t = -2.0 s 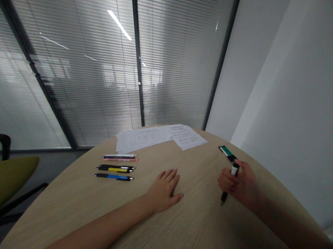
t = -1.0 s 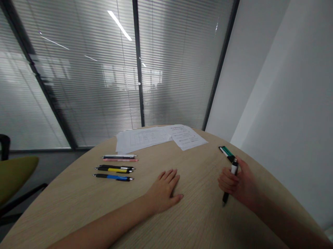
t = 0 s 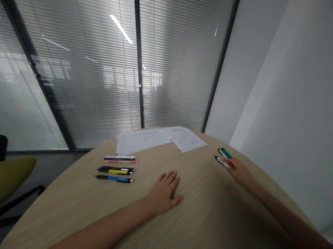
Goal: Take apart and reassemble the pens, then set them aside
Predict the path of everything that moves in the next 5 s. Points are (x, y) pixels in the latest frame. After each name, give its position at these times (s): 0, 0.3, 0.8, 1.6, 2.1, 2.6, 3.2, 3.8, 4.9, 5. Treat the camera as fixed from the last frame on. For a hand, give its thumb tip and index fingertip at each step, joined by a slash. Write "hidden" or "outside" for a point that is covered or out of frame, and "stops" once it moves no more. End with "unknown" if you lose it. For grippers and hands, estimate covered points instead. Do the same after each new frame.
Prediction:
black and white click pen: (224, 164) (226, 166) (225, 166) (226, 168) (226, 166) (226, 162) (224, 159) stops
right hand: (229, 167)/(223, 161) (231, 167)/(228, 165) (228, 168)/(225, 165) (236, 177)/(240, 181) (234, 174)/(238, 180) (232, 170)/(236, 175) (230, 166)/(234, 171) (228, 163)/(232, 168) stops

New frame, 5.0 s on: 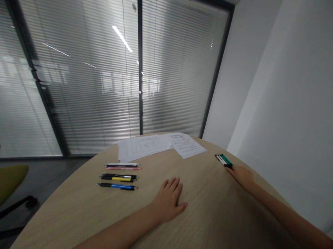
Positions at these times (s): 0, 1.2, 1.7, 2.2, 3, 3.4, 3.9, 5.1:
white pen barrel: (122, 164) (122, 164) (122, 164) (122, 164) (124, 164) (124, 164) (126, 162) (155, 164)
right hand: (226, 168)/(232, 173) (197, 202)/(192, 185) (197, 202)/(192, 185) unknown

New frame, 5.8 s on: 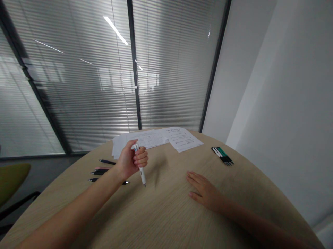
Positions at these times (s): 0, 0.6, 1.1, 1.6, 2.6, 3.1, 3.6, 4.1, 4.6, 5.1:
white pen barrel: (140, 164) (140, 165) (139, 166) (136, 162) (169, 182) (174, 175) (177, 177) (179, 182) stops
left hand: (140, 141)/(135, 154) (141, 142)/(135, 155) (142, 145)/(134, 155) (136, 142)/(129, 152) (163, 165)/(165, 172) (172, 169)/(173, 174) (169, 180)/(171, 178) (171, 189)/(173, 183) (172, 186)/(173, 185) (172, 181)/(166, 188)

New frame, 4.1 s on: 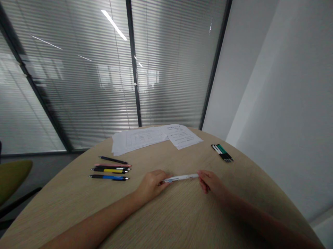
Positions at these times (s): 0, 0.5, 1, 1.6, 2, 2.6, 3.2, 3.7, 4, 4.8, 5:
white pen barrel: (178, 178) (177, 178) (177, 177) (176, 177) (176, 178) (176, 179) (175, 177) (175, 178) (174, 176) (174, 172) (173, 170)
translucent white pen tip section: hidden hidden hidden hidden hidden (195, 180) (194, 178) (194, 179) (194, 176) (197, 173) (200, 168)
left hand: (170, 185)/(172, 180) (171, 182)/(172, 181) (171, 177)/(165, 184) (171, 179)/(169, 184) (171, 179)/(171, 182) (172, 179)/(170, 185) (171, 177)/(168, 183) (172, 177)/(169, 183) (171, 175)/(167, 182) (171, 171)/(165, 180) (169, 170)/(163, 180)
right hand: (198, 172)/(201, 184) (198, 173)/(201, 184) (198, 174)/(199, 184) (198, 174)/(200, 185) (196, 177)/(200, 183) (197, 176)/(201, 188) (196, 177)/(199, 185) (196, 177)/(197, 182) (196, 176)/(194, 174) (200, 177)/(198, 172) (202, 171)/(200, 168)

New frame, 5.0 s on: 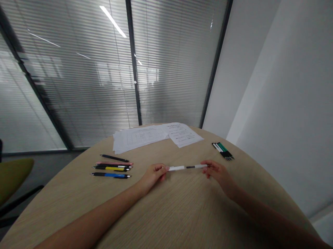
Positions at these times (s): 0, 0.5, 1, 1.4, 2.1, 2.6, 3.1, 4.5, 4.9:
white pen barrel: (174, 168) (172, 163) (172, 165) (173, 166) (174, 167) (176, 172) (165, 158) (171, 168) (167, 174)
translucent white pen tip section: (201, 166) (213, 157) (208, 164) (208, 164) (204, 168) hidden hidden hidden hidden
pen ink refill: (189, 167) (187, 160) (188, 162) (188, 164) (189, 166) (191, 173) (197, 170) (194, 178) (193, 176)
left hand: (170, 167)/(165, 178) (167, 163)/(163, 174) (168, 164)/(163, 175) (169, 165)/(164, 175) (170, 166)/(165, 176) (173, 171)/(167, 180) (162, 159)/(161, 165) (168, 175)/(168, 169) (168, 176)/(163, 171)
right hand: (203, 169)/(201, 165) (216, 154)/(214, 156) (206, 166)/(206, 167) (206, 167)/(206, 168) (206, 170)/(206, 170) (199, 176)/(195, 175) (203, 174)/(205, 180) (201, 180)/(200, 180) (201, 181)/(197, 181)

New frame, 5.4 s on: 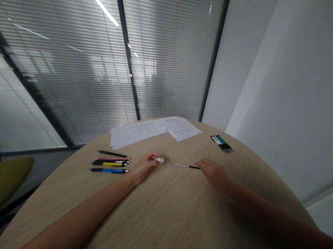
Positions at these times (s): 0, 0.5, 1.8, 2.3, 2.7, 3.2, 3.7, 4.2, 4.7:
white pen barrel: (159, 160) (162, 162) (168, 169) (173, 180) (169, 169) (169, 170) (169, 169) (171, 172) (175, 177)
translucent white pen tip section: hidden (200, 163) (200, 163) (200, 163) (200, 163) (199, 166) (200, 166) (198, 170) (194, 177)
pen ink refill: (190, 167) (187, 169) (189, 169) (186, 181) (182, 167) (181, 169) (180, 168) (182, 171) (185, 177)
left hand: (162, 164)/(160, 159) (164, 166)/(162, 162) (170, 173)/(171, 172) (175, 183)/(176, 183) (170, 172)/(171, 170) (169, 171)/(169, 170) (169, 171)/(168, 171) (170, 173)/(171, 173) (174, 179)/(173, 178)
right hand: (203, 168)/(195, 166) (203, 172)/(196, 171) (203, 168)/(196, 168) (195, 179)/(191, 177) (202, 164)/(199, 160) (199, 167)/(198, 167) (201, 167)/(199, 167) (198, 170)/(196, 170) (194, 178)/(192, 178)

